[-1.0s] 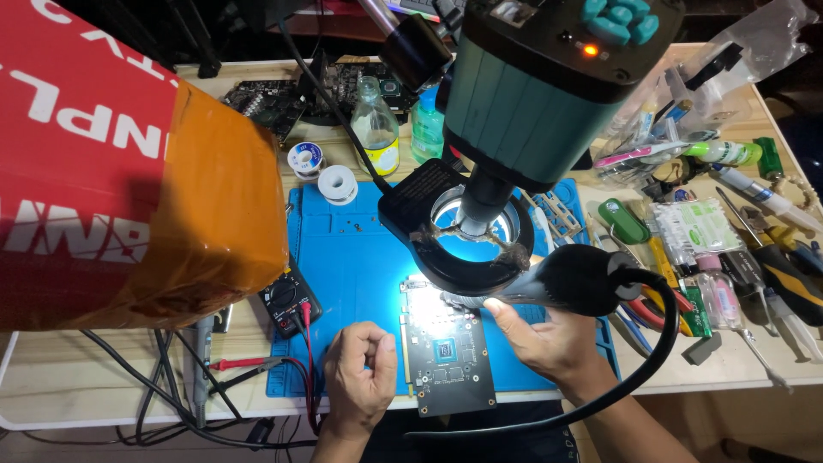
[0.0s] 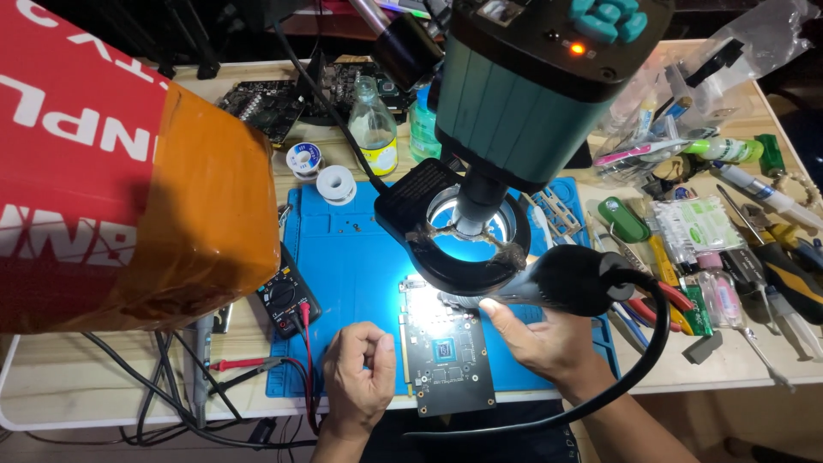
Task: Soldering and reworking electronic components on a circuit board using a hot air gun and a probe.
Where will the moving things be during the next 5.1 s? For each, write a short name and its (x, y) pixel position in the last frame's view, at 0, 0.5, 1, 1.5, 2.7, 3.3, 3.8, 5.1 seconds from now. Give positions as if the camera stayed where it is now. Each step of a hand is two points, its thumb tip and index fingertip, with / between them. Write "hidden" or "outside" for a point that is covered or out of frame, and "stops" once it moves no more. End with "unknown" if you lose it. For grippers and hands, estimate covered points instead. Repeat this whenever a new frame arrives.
black and gray hot air gun: (553, 282) (551, 279) (549, 281) (555, 275) (557, 282) (573, 280) (569, 284) (562, 293)
right hand: (485, 301)/(492, 289) (482, 299)/(489, 281) (483, 301)/(488, 288) (488, 297)/(495, 285) (489, 299)/(497, 287) (499, 295)/(515, 279) stops

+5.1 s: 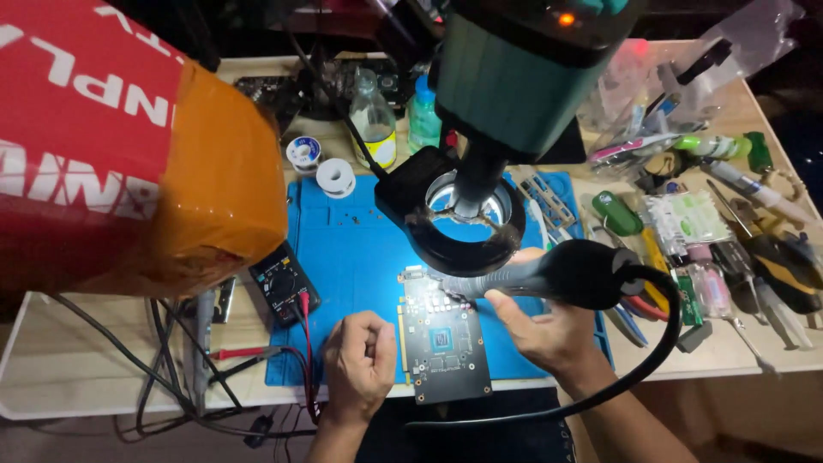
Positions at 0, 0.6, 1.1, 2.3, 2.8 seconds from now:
right hand: (493, 291)/(507, 267) (483, 293)/(495, 274) stops

